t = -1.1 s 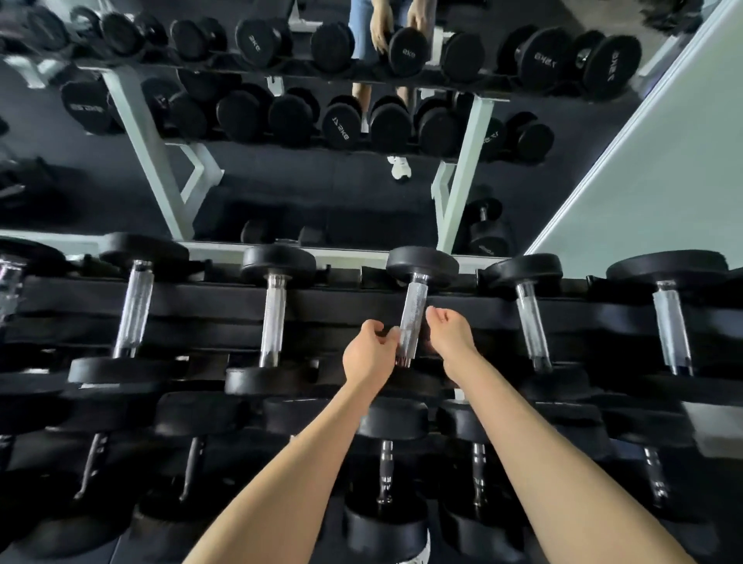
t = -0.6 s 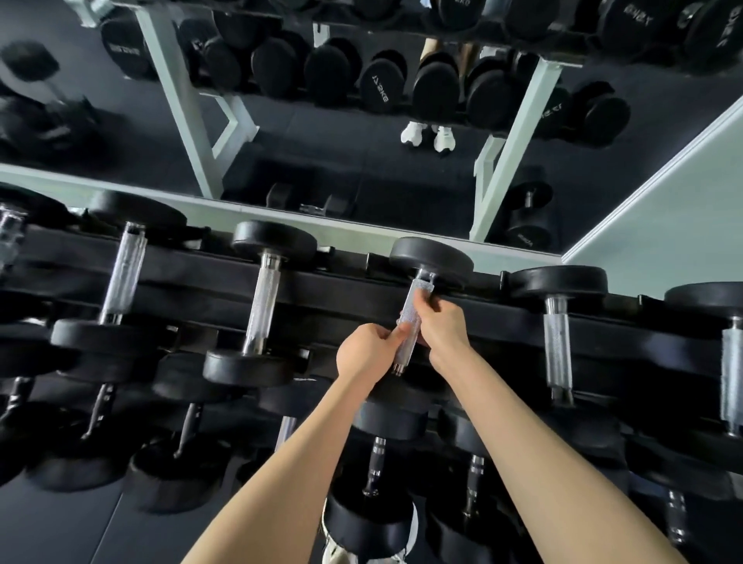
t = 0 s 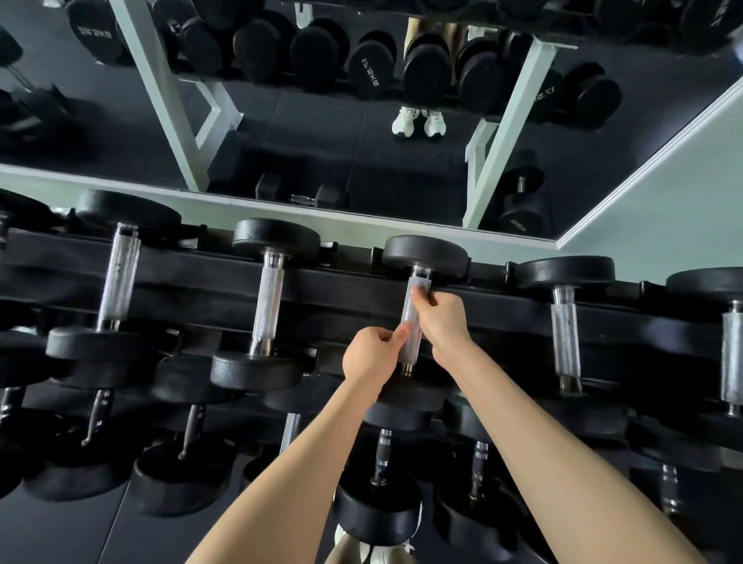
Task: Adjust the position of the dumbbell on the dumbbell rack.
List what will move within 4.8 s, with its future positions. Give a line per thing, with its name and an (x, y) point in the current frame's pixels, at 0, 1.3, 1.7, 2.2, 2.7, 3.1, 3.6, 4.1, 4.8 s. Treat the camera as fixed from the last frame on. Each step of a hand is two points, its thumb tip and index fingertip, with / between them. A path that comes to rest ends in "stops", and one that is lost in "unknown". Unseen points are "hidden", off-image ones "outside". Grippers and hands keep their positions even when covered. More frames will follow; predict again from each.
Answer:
small black dumbbell with chrome handle: (565, 337) (565, 337) (566, 338) (567, 339) (570, 343) (576, 343) (582, 343) stops
left hand: (406, 318)/(397, 351) (468, 302)/(464, 306) (576, 304)/(549, 305) (578, 302)/(551, 297) (581, 305)/(559, 300) (582, 305)/(559, 302) outside/(736, 355) outside outside
right hand: (412, 286)/(410, 309) (604, 341)/(600, 342) (564, 344)/(566, 361) (563, 341)/(557, 363) (568, 342)/(554, 363) (583, 343)/(576, 366) outside (732, 317)/(703, 330) (731, 319)/(700, 321)

